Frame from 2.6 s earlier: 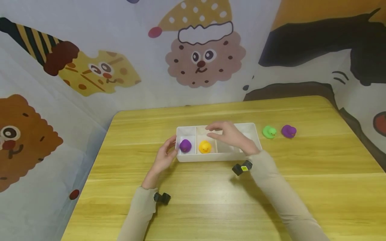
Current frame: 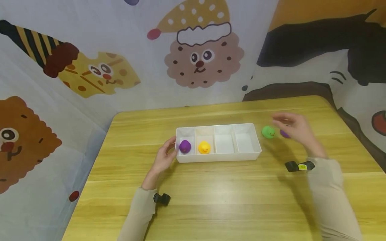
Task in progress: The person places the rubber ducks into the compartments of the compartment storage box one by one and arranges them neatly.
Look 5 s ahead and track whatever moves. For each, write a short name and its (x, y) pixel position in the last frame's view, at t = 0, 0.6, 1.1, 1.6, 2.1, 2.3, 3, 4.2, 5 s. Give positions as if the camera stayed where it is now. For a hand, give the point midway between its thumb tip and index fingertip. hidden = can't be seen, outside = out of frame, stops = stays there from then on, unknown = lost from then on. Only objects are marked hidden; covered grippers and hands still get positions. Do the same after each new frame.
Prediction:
purple rubber duck: (285, 133) (285, 133) (285, 133) (287, 132) (287, 132) (287, 131) (284, 133) (287, 127) (288, 124)
right hand: (275, 120) (282, 119) (286, 120) (288, 126) (288, 127) (287, 127) (285, 128) (288, 124) (289, 121)

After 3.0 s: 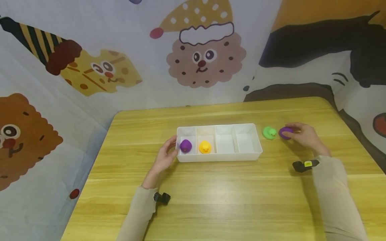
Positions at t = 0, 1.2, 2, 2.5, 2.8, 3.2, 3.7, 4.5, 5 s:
purple rubber duck: (286, 133) (289, 128) (290, 125) (289, 124) (286, 123) (281, 124) (275, 124) (260, 124) (250, 124)
right hand: (287, 129) (290, 125) (291, 122) (290, 121) (287, 121) (282, 122) (275, 121) (260, 121) (250, 123)

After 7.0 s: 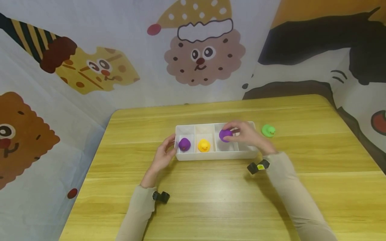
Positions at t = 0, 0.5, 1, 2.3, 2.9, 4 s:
purple rubber duck: (226, 135) (223, 138) (222, 141) stops
right hand: (224, 136) (221, 141) (220, 145) (218, 140) (221, 131) (240, 120)

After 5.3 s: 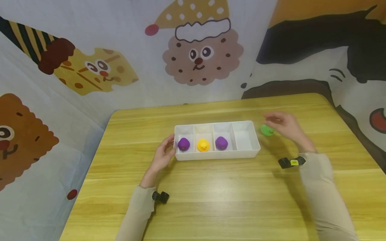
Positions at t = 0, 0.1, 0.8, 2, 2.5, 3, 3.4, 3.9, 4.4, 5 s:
green rubber duck: (267, 131) (267, 131) (267, 130) (268, 130) (271, 129) (271, 124) (269, 122) (260, 123) (250, 127) hidden
right hand: (266, 120) (267, 120) (270, 125) (272, 129) (275, 127) (275, 124) (274, 122) (264, 123) (254, 128) unknown

